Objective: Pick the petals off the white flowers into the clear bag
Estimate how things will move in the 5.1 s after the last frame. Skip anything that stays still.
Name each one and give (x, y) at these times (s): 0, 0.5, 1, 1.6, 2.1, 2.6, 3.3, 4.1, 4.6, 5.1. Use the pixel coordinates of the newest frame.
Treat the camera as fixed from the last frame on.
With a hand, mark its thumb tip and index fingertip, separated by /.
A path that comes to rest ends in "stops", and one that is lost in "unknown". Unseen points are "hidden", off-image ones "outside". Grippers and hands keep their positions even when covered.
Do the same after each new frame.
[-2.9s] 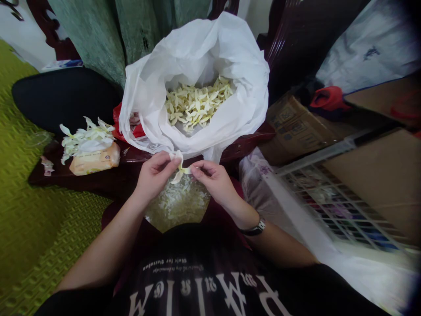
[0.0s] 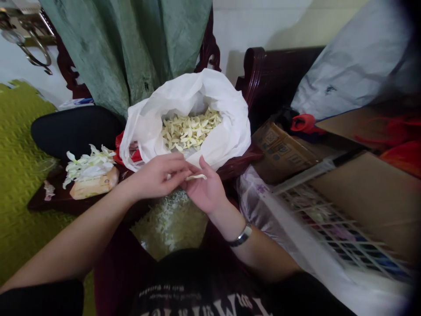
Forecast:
stack of white flower petals: (196, 176) hidden hidden hidden hidden hidden (198, 192) (198, 198) (186, 201) (180, 198)

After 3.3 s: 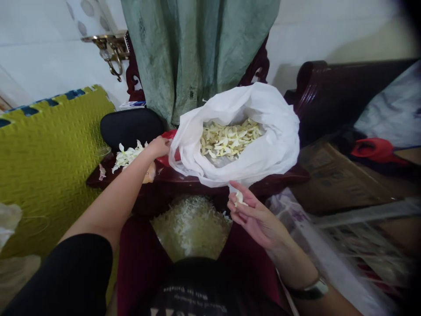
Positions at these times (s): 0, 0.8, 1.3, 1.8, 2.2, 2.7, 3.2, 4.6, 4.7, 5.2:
stack of white flower petals: (239, 199) (237, 205) (225, 205) (219, 201) (217, 202) (216, 200) (215, 197) (237, 186) (252, 187) (226, 193)
left hand: (168, 147)/(167, 148) (177, 150)/(168, 148) (208, 185)/(212, 174) (224, 200)/(226, 194) (225, 199)/(224, 196) (225, 199)/(213, 200) (222, 195)/(215, 198) (200, 178)/(192, 183) (193, 174)/(186, 180) (221, 191)/(220, 182)
right hand: (235, 203)/(232, 183) (236, 196)/(235, 172) (224, 198)/(230, 168) (218, 201)/(220, 196) (218, 201)/(218, 197) (220, 201)/(218, 198) (219, 197)/(218, 197) (243, 185)/(249, 184) (251, 184)/(257, 183) (228, 190)/(227, 189)

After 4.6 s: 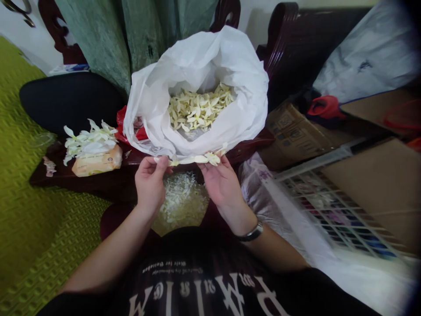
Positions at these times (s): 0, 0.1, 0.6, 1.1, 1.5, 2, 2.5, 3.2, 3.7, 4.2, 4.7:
stack of white flower petals: (207, 159) (222, 158) (196, 168) (190, 172) (209, 157) (209, 161) (191, 170) (191, 169) (190, 174) (204, 165) (209, 158)
left hand: (165, 157)/(160, 164) (157, 153)/(152, 162) (189, 167)/(189, 158) (194, 169)/(192, 169) (166, 155)/(164, 160) (167, 160)/(161, 151) (198, 166)/(199, 164) (192, 168)/(191, 169) (190, 171)/(182, 171) (175, 160)/(169, 165) (169, 150)/(167, 157)
right hand: (213, 157)/(219, 154) (220, 154)/(226, 152) (197, 165)/(198, 163) (191, 170)/(192, 169) (214, 156)/(213, 156) (212, 154)/(210, 153) (193, 171)/(193, 157) (193, 169)/(194, 163) (192, 171)/(192, 164) (211, 160)/(208, 159) (213, 156)/(217, 155)

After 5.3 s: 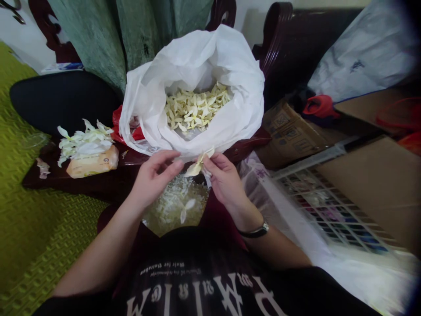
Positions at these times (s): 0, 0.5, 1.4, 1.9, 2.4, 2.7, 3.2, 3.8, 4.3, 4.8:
stack of white flower petals: (199, 163) (199, 161) (190, 174) (189, 172) (194, 171) (203, 166) (225, 156) (190, 174) stops
left hand: (184, 164)/(183, 156) (173, 151)/(175, 161) (196, 165)/(198, 165) (196, 167)/(194, 171) (188, 161)/(180, 168) (174, 151)/(172, 160) (160, 149)/(156, 158) (197, 165)/(197, 165) (194, 165)/(180, 174) (185, 167)/(180, 171)
right hand: (204, 158)/(203, 156) (204, 163)/(202, 159) (194, 166)/(190, 156) (194, 168)/(191, 160) (201, 163)/(198, 163) (207, 158)/(207, 159) (223, 150)/(227, 151) (191, 169)/(190, 167) (189, 169)/(189, 171) (192, 163)/(191, 167)

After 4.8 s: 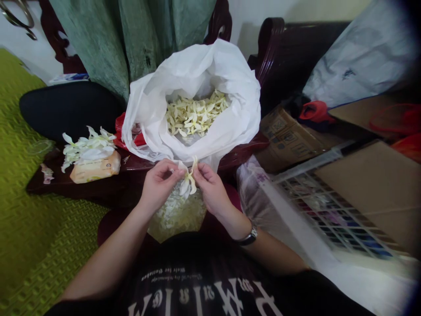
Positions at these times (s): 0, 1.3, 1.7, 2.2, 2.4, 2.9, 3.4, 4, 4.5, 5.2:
stack of white flower petals: (188, 178) (199, 176) (191, 180) (211, 175) (192, 186) (182, 198) (185, 193) (202, 178) (182, 193) (208, 175)
left hand: (185, 172)/(181, 176) (174, 171)/(173, 169) (181, 180)/(178, 181) (165, 173)/(162, 171) (174, 183)/(173, 174) (182, 192)/(182, 195) (182, 189)/(174, 195) (151, 178)/(148, 185) (185, 186)/(184, 191) (150, 175)/(149, 180)
right hand: (192, 168)/(191, 172) (199, 167)/(196, 171) (195, 170)/(195, 169) (213, 163)/(212, 164) (191, 182)/(191, 185) (182, 195)/(183, 198) (186, 188)/(188, 192) (198, 174)/(200, 177) (185, 187)/(185, 190) (205, 169)/(205, 174)

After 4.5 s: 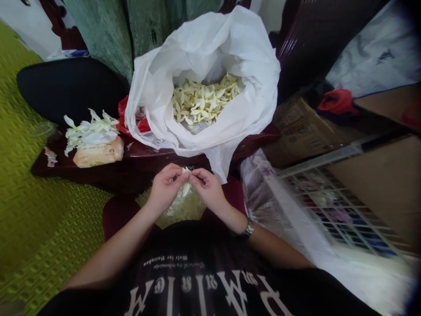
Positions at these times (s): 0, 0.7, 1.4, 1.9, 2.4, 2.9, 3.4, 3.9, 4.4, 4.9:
stack of white flower petals: (186, 182) (214, 165) (186, 177) (185, 173) (220, 159) (197, 165) hidden hidden hidden hidden
left hand: (190, 175)/(189, 180) (154, 161)/(153, 167) (191, 170)/(192, 171) (189, 170)/(178, 176) (149, 156)/(146, 164) (170, 160)/(162, 155) (184, 120)/(188, 120) (193, 119)/(191, 120) (193, 93)/(189, 99) (186, 126)/(195, 124)
right hand: (189, 176)/(189, 179) (212, 158)/(212, 163) (189, 173)/(187, 174) (189, 171)/(188, 174) (221, 151)/(217, 156) (199, 160)/(196, 161) (190, 176)/(186, 169) (211, 176)/(202, 172) (221, 128)/(217, 112) (186, 131)/(179, 127)

